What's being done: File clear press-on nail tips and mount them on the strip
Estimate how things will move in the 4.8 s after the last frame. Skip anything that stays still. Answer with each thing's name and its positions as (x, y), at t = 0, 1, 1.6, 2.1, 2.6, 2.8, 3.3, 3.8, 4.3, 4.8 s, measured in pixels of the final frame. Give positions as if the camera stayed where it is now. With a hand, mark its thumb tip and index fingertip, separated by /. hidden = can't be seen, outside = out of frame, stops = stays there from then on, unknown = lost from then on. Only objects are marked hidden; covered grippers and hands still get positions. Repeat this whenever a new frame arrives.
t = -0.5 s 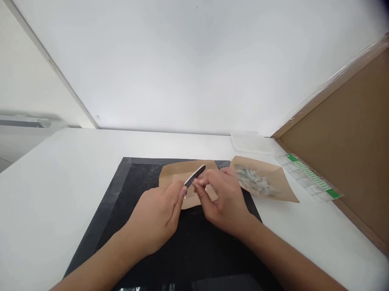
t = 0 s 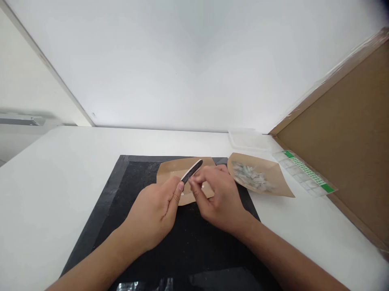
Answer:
clear press-on nail tip: (191, 179) (186, 188) (194, 177) (194, 174) (194, 174) (192, 178) (190, 181) (193, 177) (200, 170) (194, 179)
right hand: (194, 181)/(199, 189) (193, 185)/(198, 195) (196, 180)/(202, 188) (196, 179)/(200, 188) (196, 179)/(201, 188) (195, 180)/(200, 189) (195, 180)/(200, 188) (196, 180)/(200, 186) (201, 176)/(204, 182) (198, 181)/(201, 189)

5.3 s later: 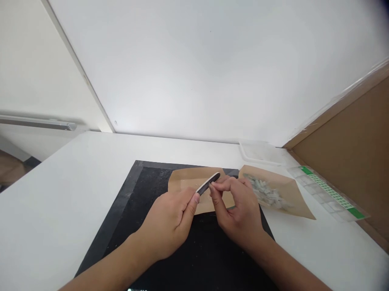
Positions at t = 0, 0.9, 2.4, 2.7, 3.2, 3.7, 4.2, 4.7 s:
black curved nail file: (202, 189) (201, 190) (200, 188) (193, 186) (185, 180) (191, 177) (187, 176) (184, 175)
clear press-on nail tip: (210, 184) (204, 192) (207, 186) (208, 187) (205, 190) (204, 192) (203, 195) (200, 197)
left hand: (197, 196)/(191, 213) (195, 197)/(193, 212) (196, 196)/(194, 208) (194, 191)/(192, 201) (187, 187)/(186, 171) (198, 195)/(201, 188) (199, 196)/(200, 195) (200, 191)/(196, 198)
right hand: (213, 189)/(215, 195) (208, 193)/(211, 202) (209, 189)/(210, 194) (210, 187)/(211, 187) (206, 191)/(208, 191) (208, 192)/(209, 196) (208, 195)/(209, 199) (203, 201)/(204, 197)

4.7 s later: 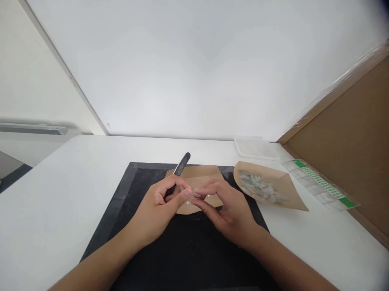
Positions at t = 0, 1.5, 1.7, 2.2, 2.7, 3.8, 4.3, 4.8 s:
black curved nail file: (176, 175) (191, 188) (196, 190) (195, 189) (193, 189) stops
clear press-on nail tip: (193, 195) (202, 187) (202, 187) (199, 189) (196, 191) (195, 184) (195, 185) (199, 184)
left hand: (193, 189)/(190, 196) (189, 196)/(194, 180) (192, 199)/(198, 187) (192, 196)/(201, 192) (190, 196)/(198, 195) (188, 195)/(192, 205) (189, 195)/(193, 204) (189, 195)/(199, 190)
right hand: (196, 199)/(197, 195) (207, 189)/(206, 188) (207, 189)/(205, 189) (204, 188)/(206, 197) (201, 187)/(204, 199) (201, 183)/(204, 194) (202, 183)/(206, 195) (202, 184)/(204, 190)

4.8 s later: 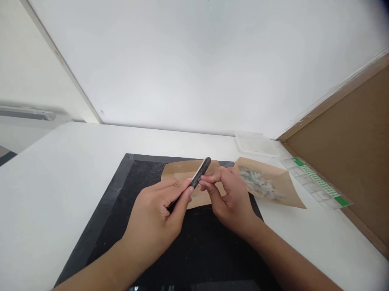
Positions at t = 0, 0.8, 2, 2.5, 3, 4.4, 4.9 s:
black curved nail file: (194, 183) (195, 183) (195, 184) (192, 180) (189, 176) stops
clear press-on nail tip: (201, 179) (204, 178) (198, 185) (212, 173) (217, 173) (205, 186) (202, 191)
left hand: (191, 191)/(201, 185) (193, 193)/(204, 184) (191, 194)/(196, 190) (186, 190)/(193, 177) (183, 186)/(190, 174) (192, 190)/(200, 187) (199, 193)/(201, 196)
right hand: (205, 179)/(207, 186) (208, 179)/(208, 184) (203, 184)/(205, 193) (213, 178)/(215, 184) (219, 175)/(220, 176) (209, 182)/(211, 190) (204, 190)/(207, 195)

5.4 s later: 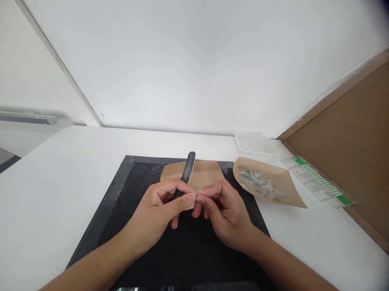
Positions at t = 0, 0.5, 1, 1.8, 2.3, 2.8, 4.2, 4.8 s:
black curved nail file: (185, 178) (183, 178) (183, 178) (177, 173) (181, 174) (183, 175) (178, 172) (170, 167)
clear press-on nail tip: (197, 195) (197, 195) (197, 197) (201, 188) (199, 190) (199, 192) (201, 189) (229, 166)
left hand: (196, 193)/(196, 201) (193, 195)/(198, 201) (194, 196)/(197, 200) (184, 190)/(188, 190) (190, 191)/(196, 189) (191, 193)/(197, 198) (181, 188)/(184, 190) (178, 183)/(183, 173)
right hand: (200, 198)/(204, 201) (200, 195)/(203, 199) (201, 197)/(205, 200) (206, 188)/(209, 192) (203, 188)/(207, 194) (202, 192)/(205, 197) (205, 187)/(211, 193) (232, 167)/(234, 167)

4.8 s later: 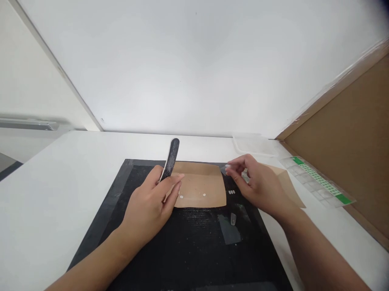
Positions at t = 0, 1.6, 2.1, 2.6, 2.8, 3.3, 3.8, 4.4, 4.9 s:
black curved nail file: (168, 170) (169, 171) (171, 173) (173, 174) (180, 179) (177, 178) (176, 178) (180, 178) (182, 180)
clear press-on nail tip: (233, 219) (233, 219) (233, 219) (220, 211) (211, 199) (203, 203) (199, 201) (199, 196) (206, 183)
left hand: (176, 185)/(182, 175) (172, 188)/(162, 156) unknown
right hand: (229, 169)/(232, 168) (237, 192)/(249, 199) (243, 218)/(238, 218) (227, 210)/(229, 213) (217, 196)/(219, 201) (207, 202)/(210, 208) (200, 203)/(203, 204) (201, 194)/(199, 197) (208, 184)/(209, 189)

